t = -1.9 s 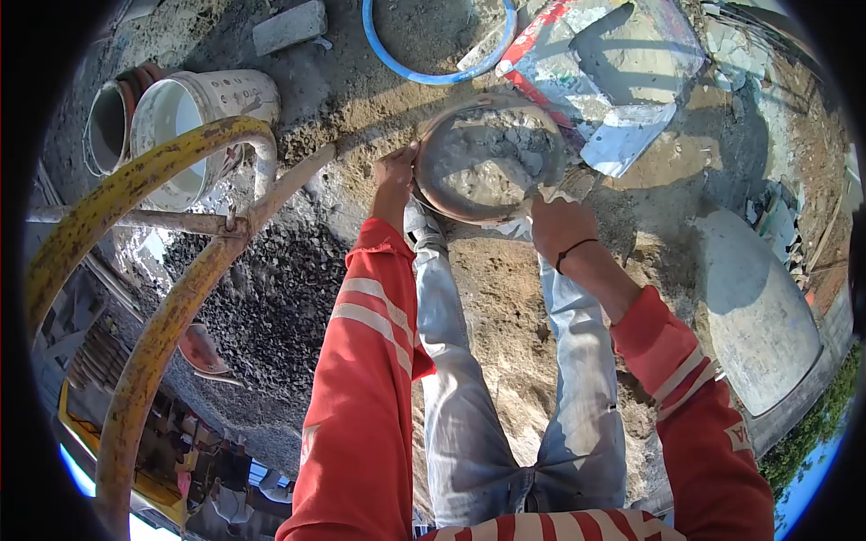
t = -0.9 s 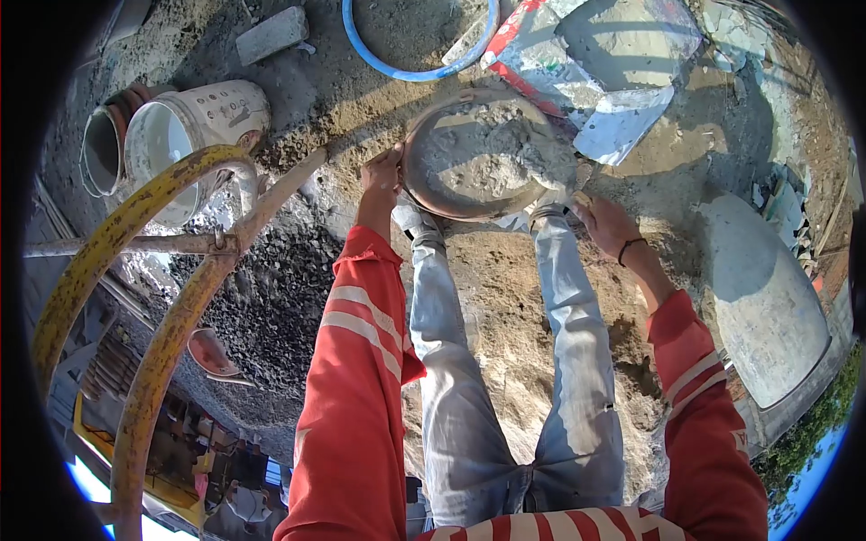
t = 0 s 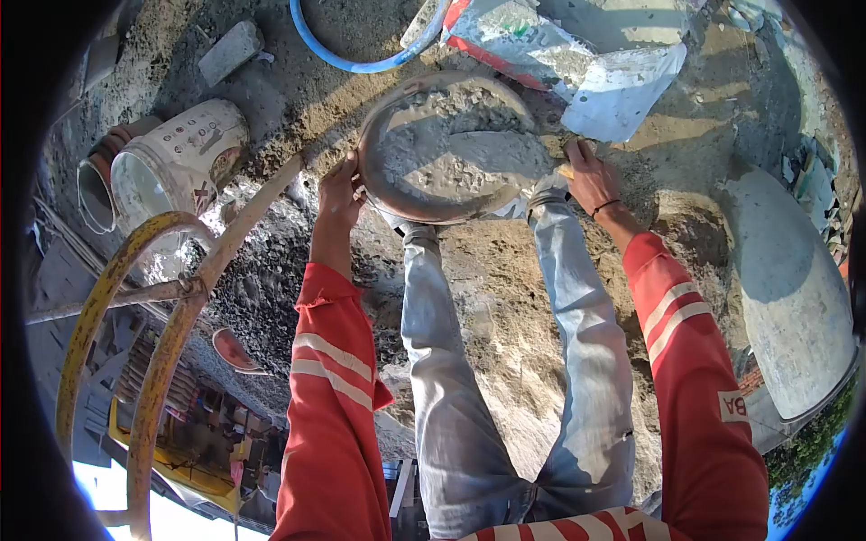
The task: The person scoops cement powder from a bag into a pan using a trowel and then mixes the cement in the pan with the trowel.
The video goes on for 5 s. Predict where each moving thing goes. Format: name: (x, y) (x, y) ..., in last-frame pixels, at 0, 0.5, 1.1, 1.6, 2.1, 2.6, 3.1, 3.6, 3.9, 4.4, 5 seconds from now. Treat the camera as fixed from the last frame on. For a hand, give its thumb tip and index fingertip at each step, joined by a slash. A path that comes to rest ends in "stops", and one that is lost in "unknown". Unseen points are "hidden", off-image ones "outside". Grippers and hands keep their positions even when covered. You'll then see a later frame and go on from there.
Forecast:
steel trowel with wooden handle: (521, 154) (552, 168) (519, 169) (643, 182) (586, 185) (544, 145) (439, 217) (457, 175) (500, 186) (458, 157) (515, 153)
right hand: (570, 168)/(570, 147) (604, 170)/(599, 156) (573, 213)/(580, 196) (661, 221)/(667, 205) (627, 210)/(628, 188) (592, 192)/(594, 163) (452, 231)/(465, 233) (515, 150)/(482, 165) (524, 200)/(508, 206) (472, 184)/(485, 170) (556, 230)/(567, 184)

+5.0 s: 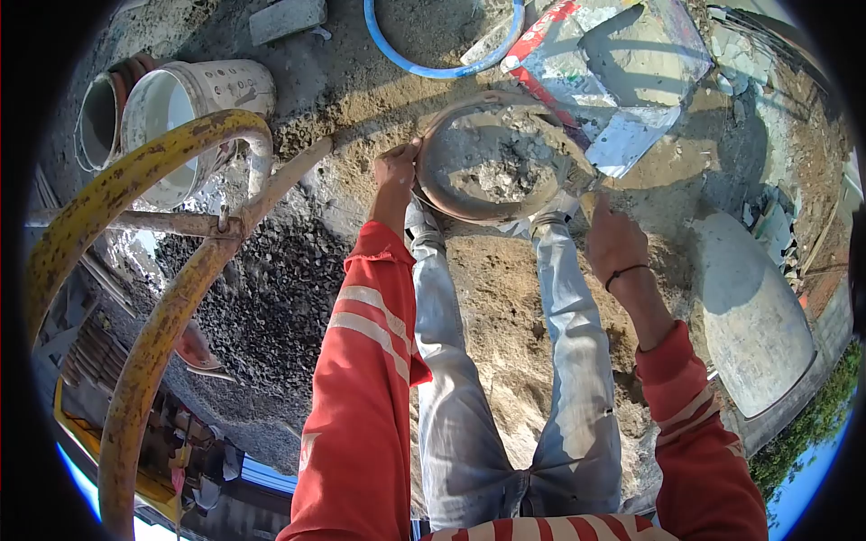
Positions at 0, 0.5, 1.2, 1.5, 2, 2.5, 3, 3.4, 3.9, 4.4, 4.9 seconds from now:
steel trowel with wooden handle: (572, 168) (538, 154) (548, 176) (529, 122) (498, 143) (518, 182) (539, 199) (526, 186) (529, 174) (500, 176) (540, 202)
right hand: (597, 228)/(606, 196) (532, 204)/(547, 192) (576, 220)/(575, 210) (543, 158)/(538, 134) (516, 186)/(522, 160) (522, 222)/(533, 204) (537, 253)/(541, 248) (523, 173)/(525, 182) (532, 233)/(544, 208) (495, 211)/(494, 214) (564, 197)/(539, 202)

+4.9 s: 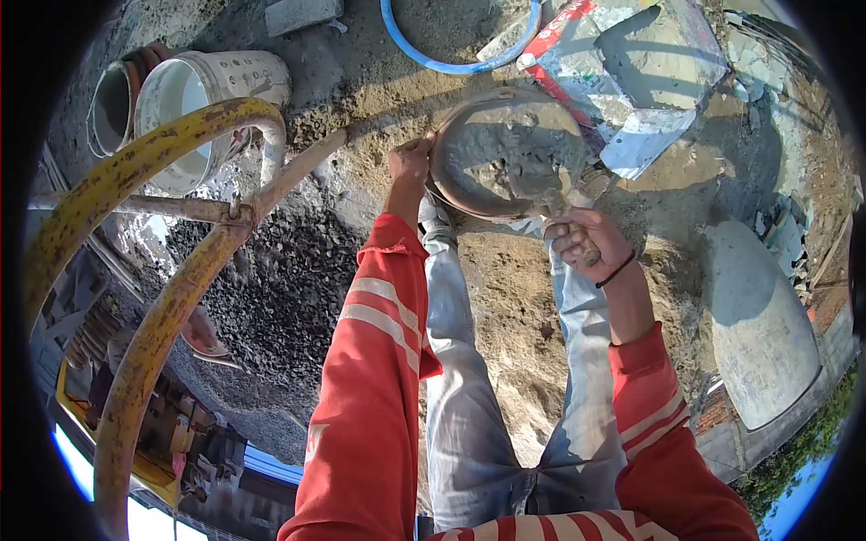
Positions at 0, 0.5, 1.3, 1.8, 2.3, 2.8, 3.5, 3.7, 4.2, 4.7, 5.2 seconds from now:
steel trowel with wooden handle: (552, 200) (514, 158) (553, 161) (528, 165) (555, 153) (532, 189) (530, 166) (553, 200) (560, 186) (574, 190) (588, 167)
right hand: (577, 196)/(551, 200) (499, 182)/(500, 177) (559, 198)/(566, 179) (548, 178)/(529, 176) (558, 183)/(563, 167) (555, 197)/(537, 197) (545, 163)/(528, 161) (565, 217)/(548, 217) (586, 254)/(597, 227) (595, 227)/(604, 205) (627, 193)/(617, 173)

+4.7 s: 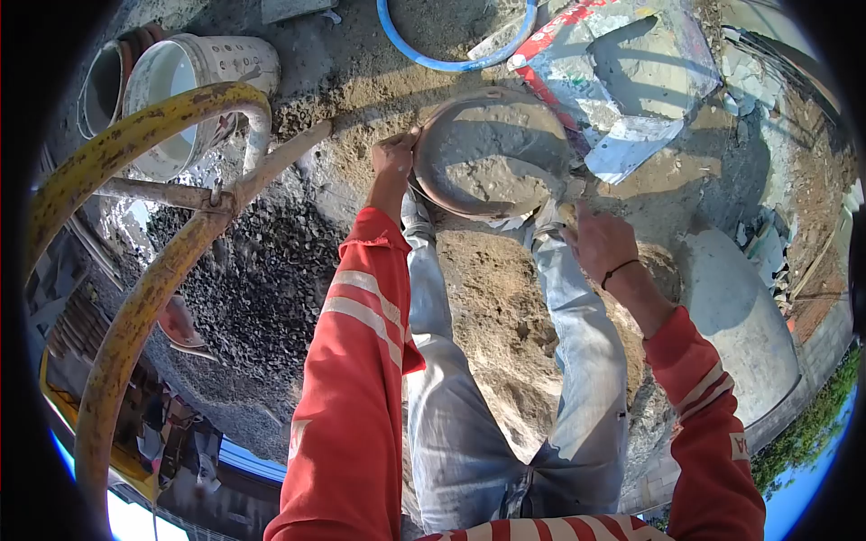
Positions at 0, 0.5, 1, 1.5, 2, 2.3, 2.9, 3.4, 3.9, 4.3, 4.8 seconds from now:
steel trowel with wooden handle: (556, 192) (572, 170) (619, 192) (619, 187) (566, 130) (492, 182) (480, 212) (487, 217) (472, 212) (492, 220) (491, 216)
left hand: (417, 125)/(416, 134) (410, 124)/(405, 132) (411, 122)/(407, 132) (411, 125)/(408, 137) (389, 151)/(397, 154) (390, 145)/(409, 153) (389, 144)/(408, 152) (394, 143)/(410, 149) (394, 149)/(403, 150) (392, 149)/(402, 152) (401, 148)/(401, 148)
right hand: (576, 229)/(585, 208) (609, 197)/(600, 177) (656, 224)/(657, 201) (652, 214)/(659, 224) (676, 169)/(682, 131) (545, 128)/(524, 122) (491, 191)/(501, 199) (483, 185)/(493, 193) (453, 184)/(467, 194) (479, 193)/(492, 198) (509, 196)/(514, 200)

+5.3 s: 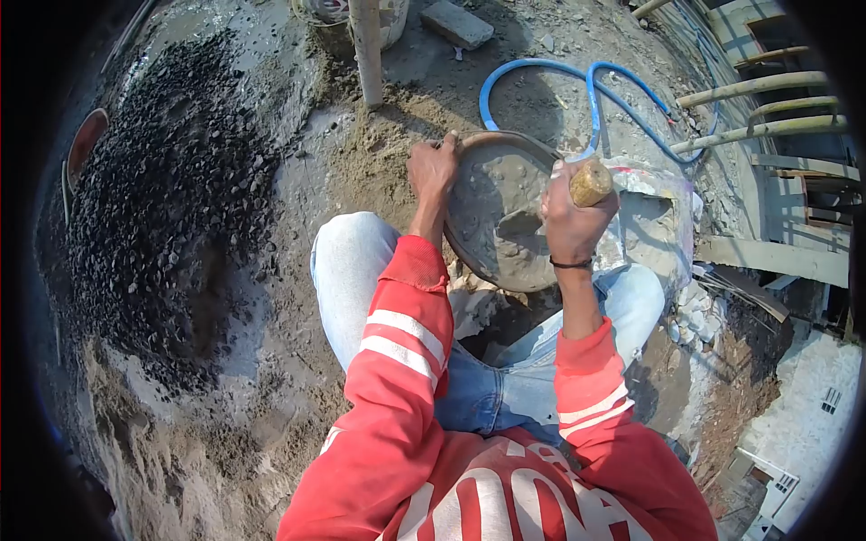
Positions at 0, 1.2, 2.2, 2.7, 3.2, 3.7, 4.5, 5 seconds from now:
steel trowel with wooden handle: (539, 216) (537, 205) (554, 192) (583, 143) (536, 208) (552, 220) (550, 213) (528, 220)
right hand: (559, 163)/(563, 179) (564, 154)/(570, 173) (609, 155)/(616, 182) (628, 115)/(627, 128) (569, 170)/(570, 185) (597, 170)/(601, 189) (609, 182)/(611, 201) (553, 173)/(555, 185)

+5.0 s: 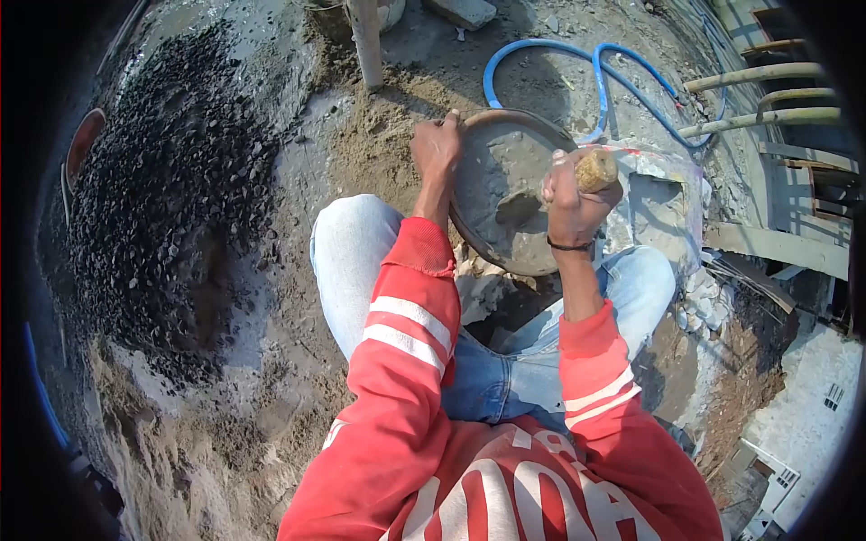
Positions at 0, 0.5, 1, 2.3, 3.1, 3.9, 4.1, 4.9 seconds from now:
steel trowel with wooden handle: (537, 200) (535, 168) (575, 174) (534, 200) (518, 223) (553, 217) (551, 243) (538, 183)
right hand: (563, 150)/(565, 163) (552, 114)/(557, 128) (613, 149)/(619, 165) (568, 152)/(573, 158) (550, 187)/(558, 195) (603, 192)/(613, 199) (582, 209)/(592, 216) (554, 126)/(558, 133)

